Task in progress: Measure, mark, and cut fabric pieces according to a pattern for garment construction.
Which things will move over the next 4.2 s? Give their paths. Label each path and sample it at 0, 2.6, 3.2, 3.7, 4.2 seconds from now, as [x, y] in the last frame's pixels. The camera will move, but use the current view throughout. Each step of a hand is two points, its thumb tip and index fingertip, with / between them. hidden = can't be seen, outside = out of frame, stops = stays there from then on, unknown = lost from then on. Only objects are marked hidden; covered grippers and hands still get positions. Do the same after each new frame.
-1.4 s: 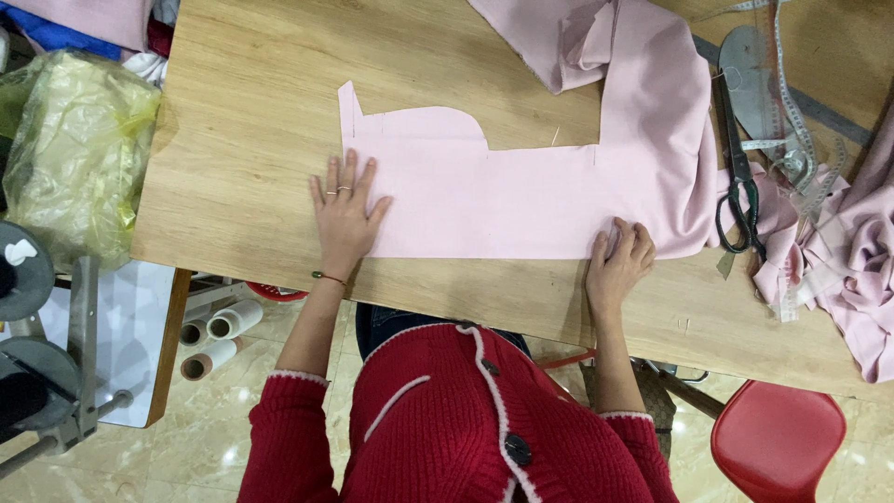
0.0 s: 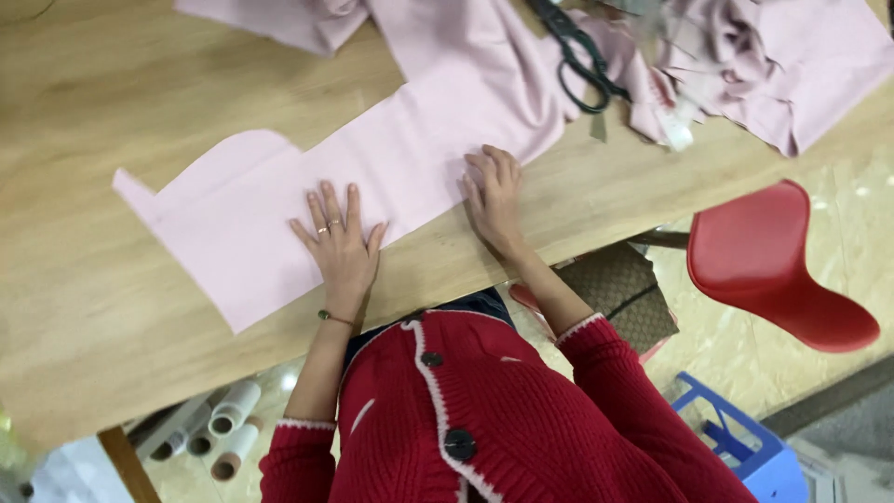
pink fabric piece with cut curved edge: [384, 161] [345, 186] [371, 179] [384, 168] [360, 197]
long clear ruler with red scale: hidden hidden [194, 188] [273, 118] [130, 319]
left hand: [387, 223]/[352, 186] [158, 235]/[160, 234] [226, 213]/[217, 208] [389, 256]/[373, 232] [153, 260]/[113, 258]
right hand: [466, 174]/[470, 155] [693, 145]/[698, 140] [311, 245]/[315, 205] [294, 170]/[307, 182] [284, 319]/[274, 281]

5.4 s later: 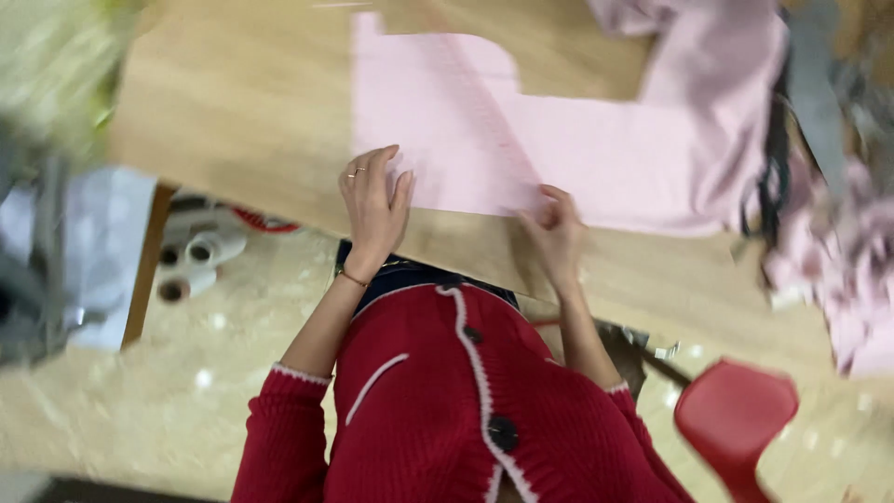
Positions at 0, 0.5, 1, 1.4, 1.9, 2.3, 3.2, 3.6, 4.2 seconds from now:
pink fabric piece with cut curved edge: [559, 154] [573, 164] stops
long clear ruler with red scale: [454, 63] [502, 104] [543, 89] [593, 106] [546, 87] [552, 83] stops
clear triangular set square: hidden hidden hidden hidden hidden [491, 144] [429, 141] [425, 141] [406, 153]
left hand: [409, 174]/[399, 149] [504, 137]/[508, 139] [536, 117]/[538, 125] [583, 141]/[580, 120] [531, 185]/[532, 150] [451, 183]/[457, 157] [392, 190]/[379, 207] [213, 151]/[212, 136] outside
right hand: [516, 211]/[541, 185] [629, 230]/[642, 212] [860, 256]/[882, 249] [879, 219]/[888, 223] unknown

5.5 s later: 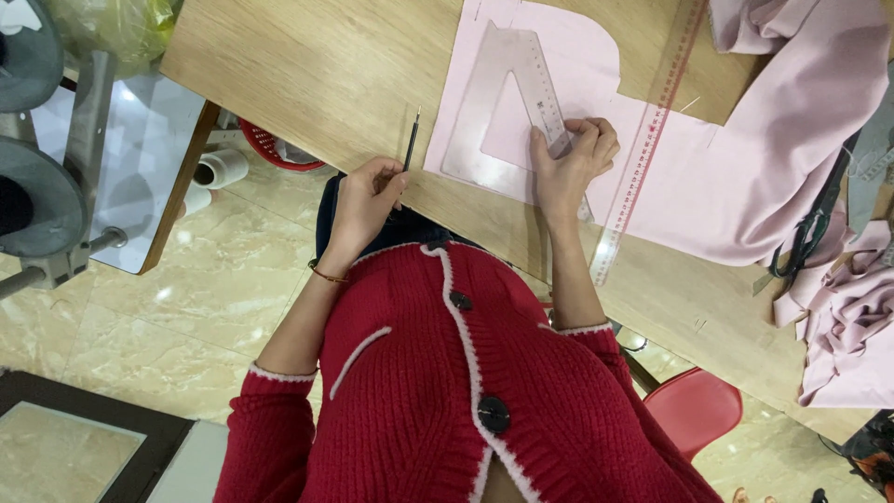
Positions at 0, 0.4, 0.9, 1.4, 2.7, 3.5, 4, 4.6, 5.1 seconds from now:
black pencil: [409, 151] [419, 158] [422, 159] [438, 162] [464, 106] [438, 120] outside [440, 143] [476, 72]
left hand: [402, 178]/[405, 175] [411, 182]/[413, 179] [418, 182]/[416, 184] [433, 189]/[433, 186] [495, 219]/[486, 159] [502, 222]/[487, 175] [500, 220]/[486, 150] stops
right hand: [534, 130]/[568, 129] [537, 129]/[570, 127] [540, 132]/[573, 121] [544, 138]/[576, 121] [444, 108]/[457, 119] [426, 122]/[442, 145] outside [427, 152]/[427, 153] [458, 77]/[465, 89]

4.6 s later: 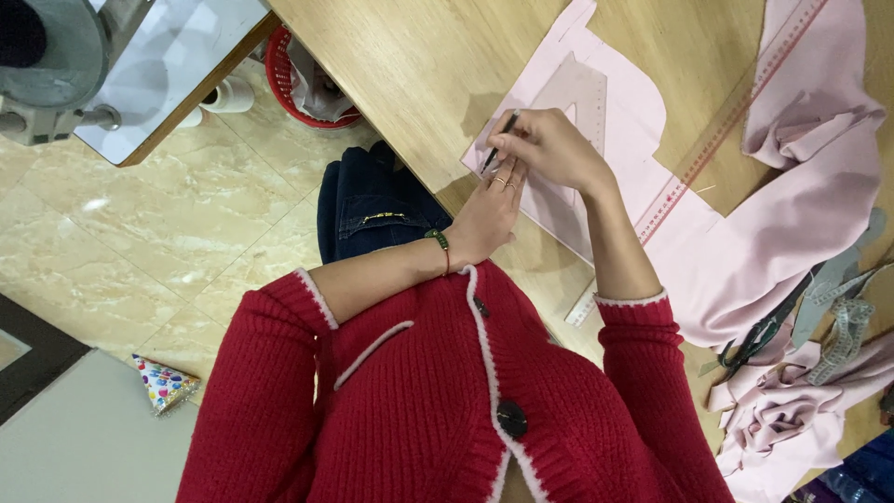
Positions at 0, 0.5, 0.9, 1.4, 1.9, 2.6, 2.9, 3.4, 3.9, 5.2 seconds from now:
long clear ruler with red scale: [701, 151] [701, 151] [701, 151] [701, 151] [704, 181] [688, 201] [753, 222] [594, 196] [550, 160] [502, 114]
clear triangular set square: [559, 156] [554, 159] [556, 160] [557, 158] [560, 158] outside outside stops
black pencil: [499, 142] [552, 90] [529, 110] [621, 164] [693, 206] [669, 216] [721, 241] [578, 238] [592, 245] [591, 219]
left hand: [510, 238]/[523, 171] [512, 237]/[523, 168] [509, 238]/[522, 168] [506, 239]/[523, 169] [529, 202]/[548, 194] [436, 11]/outside [555, 136]/[574, 112] [512, 116]/[490, 99] [463, 72]/[433, 45] [489, 135]/[492, 99]
right hand: [487, 146]/[485, 147] [537, 88]/[538, 102] [517, 105]/[518, 118] [625, 18]/[628, 26] [663, 205]/[692, 197] [655, 205]/[661, 225] [723, 208]/[710, 218] [566, 222]/[567, 213] [582, 240]/[598, 236] [573, 215]/[606, 204]

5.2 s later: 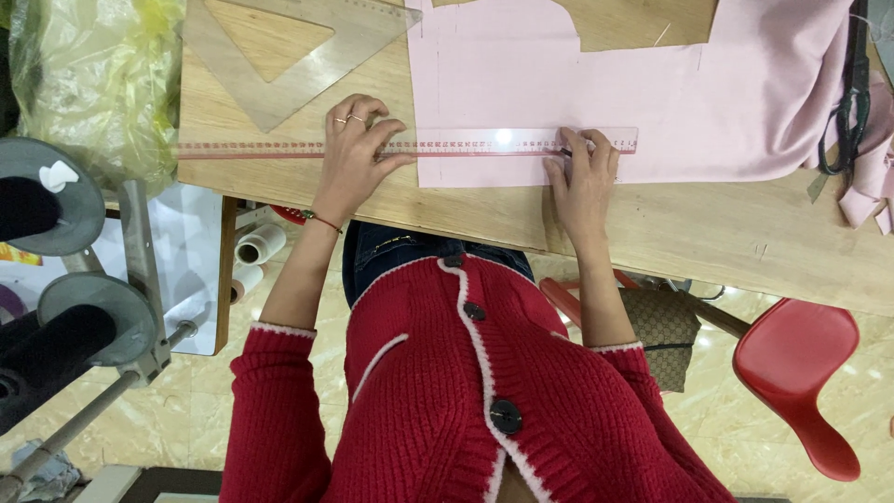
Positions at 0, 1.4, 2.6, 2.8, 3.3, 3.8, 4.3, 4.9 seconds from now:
black pencil: [562, 152] [552, 153] [651, 161] [646, 160] [641, 157] [641, 156] [642, 156] [661, 162]
left hand: [419, 158]/[400, 131] [405, 160]/[390, 133] [499, 202]/[507, 176] [457, 187]/[451, 157] [425, 169]/[403, 140] [424, 170]/[404, 140] [425, 170]/[405, 140] [509, 189]/[516, 157]
right hand: [545, 160]/[564, 130] [541, 159]/[552, 133] [643, 165]/[631, 158] [632, 163]/[623, 160] [629, 165]/[622, 159] [628, 165]/[622, 158] [628, 166]/[623, 157] [656, 168]/[656, 149]

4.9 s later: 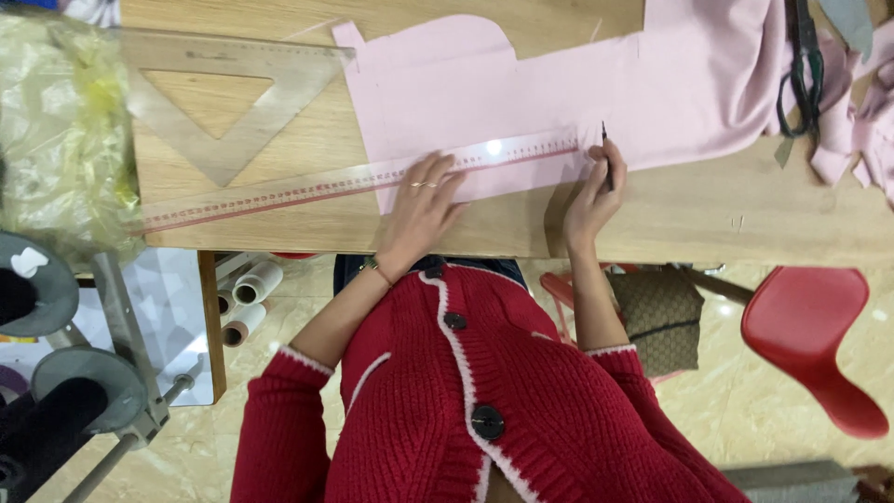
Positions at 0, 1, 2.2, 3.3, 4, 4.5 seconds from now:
long clear ruler with red scale: [363, 176] [363, 177] [352, 181] [334, 156] [309, 96] [315, 97]
black pencil: [608, 156] [609, 140] [514, 172] [598, 128] [585, 86] [608, 76]
left hand: [466, 204]/[465, 173] [546, 187]/[562, 149] [466, 206]/[472, 168] [333, 162]/[304, 146] [328, 85]/[284, 84] [327, 86]/[285, 86]
right hand: [603, 163]/[601, 144] [613, 127]/[600, 136] [507, 163]/[509, 171] [594, 119]/[584, 118] [582, 79]/[572, 79] [616, 55]/[594, 71]

